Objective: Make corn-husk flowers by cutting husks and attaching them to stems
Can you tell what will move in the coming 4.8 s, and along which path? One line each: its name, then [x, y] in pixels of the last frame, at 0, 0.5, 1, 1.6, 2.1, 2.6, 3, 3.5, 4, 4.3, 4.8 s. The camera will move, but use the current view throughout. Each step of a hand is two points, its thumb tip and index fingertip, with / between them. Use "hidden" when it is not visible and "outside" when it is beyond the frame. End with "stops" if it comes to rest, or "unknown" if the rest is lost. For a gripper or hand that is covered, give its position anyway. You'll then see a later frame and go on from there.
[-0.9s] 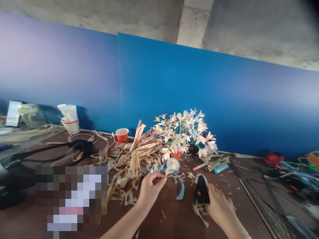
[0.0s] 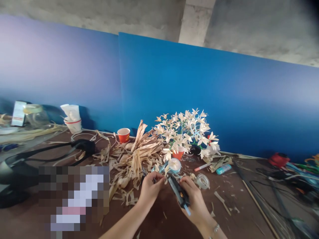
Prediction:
small corn-husk flower: [167, 172] [167, 172] [167, 172] [163, 178] [164, 169] [163, 168] [163, 169] [165, 172] [166, 173] stops
black hot glue gun: [179, 191] [179, 192] [179, 192] [179, 201] [203, 191] [205, 194] stops
right hand: [183, 199]/[178, 193] [183, 199]/[179, 195] [183, 200]/[179, 195] [182, 202]/[181, 200] [210, 202]/[208, 194] [172, 179]/[169, 179] [171, 177]/[170, 180] [173, 178]/[169, 175] [173, 178]/[171, 180] stops

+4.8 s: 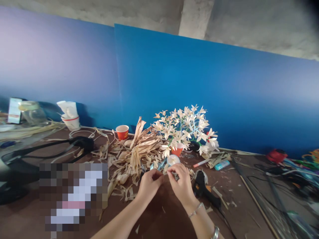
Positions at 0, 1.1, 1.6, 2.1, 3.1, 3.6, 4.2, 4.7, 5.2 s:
right hand: [171, 172]/[169, 175] [171, 173]/[168, 175] [176, 165]/[176, 177] [170, 173]/[174, 180] [166, 175]/[169, 182] [169, 171]/[172, 178] [168, 176]/[168, 175] [164, 179]/[164, 180] [170, 172]/[171, 180]

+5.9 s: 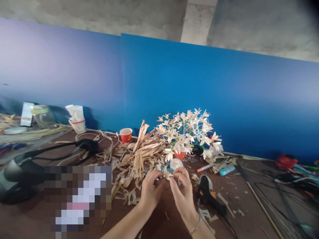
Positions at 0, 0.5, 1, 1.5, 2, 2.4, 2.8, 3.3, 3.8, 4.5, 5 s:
small corn-husk flower: [167, 175] [167, 175] [167, 175] [171, 175] [172, 177] [163, 168] [163, 167] [164, 170] [166, 171] stops
black hot glue gun: [207, 194] [207, 194] [207, 194] [207, 194] [207, 194] [207, 194] [206, 192] [200, 187] [181, 192] stops
left hand: [163, 178]/[165, 181] [164, 177]/[164, 182] [163, 177]/[164, 182] [170, 184]/[169, 182] [174, 184]/[172, 186] [167, 174]/[165, 179] [167, 173]/[166, 179] [169, 177]/[169, 179] [171, 179]/[167, 181] stops
right hand: [173, 178]/[172, 183] [172, 178]/[172, 184] [173, 179]/[173, 185] [177, 175]/[177, 180] [177, 175]/[176, 179] [169, 181]/[170, 185] [210, 198]/[207, 189] [194, 189]/[195, 188] [183, 194]/[182, 197] stops

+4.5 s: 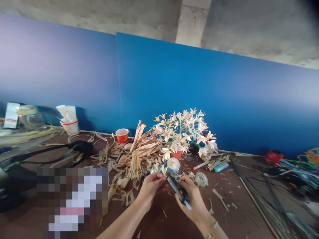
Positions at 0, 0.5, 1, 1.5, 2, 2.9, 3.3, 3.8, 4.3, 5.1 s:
small corn-husk flower: [164, 171] [164, 171] [166, 173] [157, 163] [158, 163] [160, 167] [161, 167] [164, 170] stops
black hot glue gun: [178, 190] [178, 190] [181, 192] [201, 185] [203, 188] stops
left hand: [169, 178]/[164, 179] [169, 179]/[164, 180] [169, 182]/[165, 182] [160, 169]/[158, 171] [160, 169]/[157, 172] [163, 173]/[160, 176] [163, 173]/[161, 176] [166, 174]/[162, 178] [168, 176]/[163, 178] [167, 177]/[166, 180]
right hand: [180, 192]/[178, 193] [180, 192]/[178, 194] [183, 193]/[180, 191] [206, 197]/[206, 190] [167, 178]/[165, 178] [168, 173]/[169, 176] [169, 173]/[171, 177] [169, 175]/[168, 177] stops

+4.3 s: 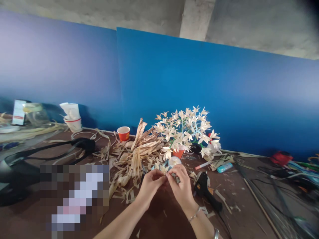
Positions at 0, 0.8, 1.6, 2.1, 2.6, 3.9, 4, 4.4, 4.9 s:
left hand: [168, 176]/[164, 177] [168, 176]/[167, 180] [169, 177]/[167, 180] [169, 180]/[167, 182] [169, 179]/[166, 182] [167, 177]/[165, 179] [166, 177]/[165, 180] [163, 177]/[165, 178] [162, 182]/[166, 183]
right hand: [171, 174]/[169, 177] [170, 175]/[168, 177] [171, 174]/[173, 181] [171, 175]/[171, 185] [174, 172]/[173, 181] [170, 176]/[172, 182] [169, 177]/[172, 184] [172, 177]/[174, 176] [167, 180]/[167, 182]

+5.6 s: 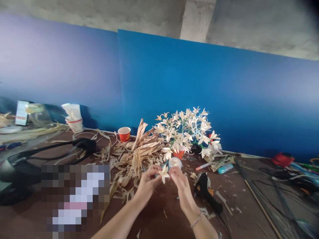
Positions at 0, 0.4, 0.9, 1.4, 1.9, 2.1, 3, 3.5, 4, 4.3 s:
small corn-husk flower: [164, 174] [170, 185] [167, 177] [167, 179] [170, 189] [170, 191] [163, 174] [164, 174] [163, 169] [162, 171]
left hand: [165, 175]/[163, 179] [172, 186]/[170, 189] [168, 178]/[165, 183] [169, 182]/[166, 183] [172, 190]/[170, 191] [172, 193]/[170, 193] [165, 177]/[161, 181] [164, 178]/[162, 184] [164, 175]/[160, 180] [164, 174]/[163, 175]
right hand: [171, 173]/[170, 182] [171, 178]/[172, 181] [170, 177]/[173, 184] [170, 178]/[172, 180] [170, 180]/[171, 182] [171, 181]/[169, 180] [174, 183]/[169, 177] [170, 178]/[167, 181] [177, 177]/[176, 173] [167, 180]/[165, 176]

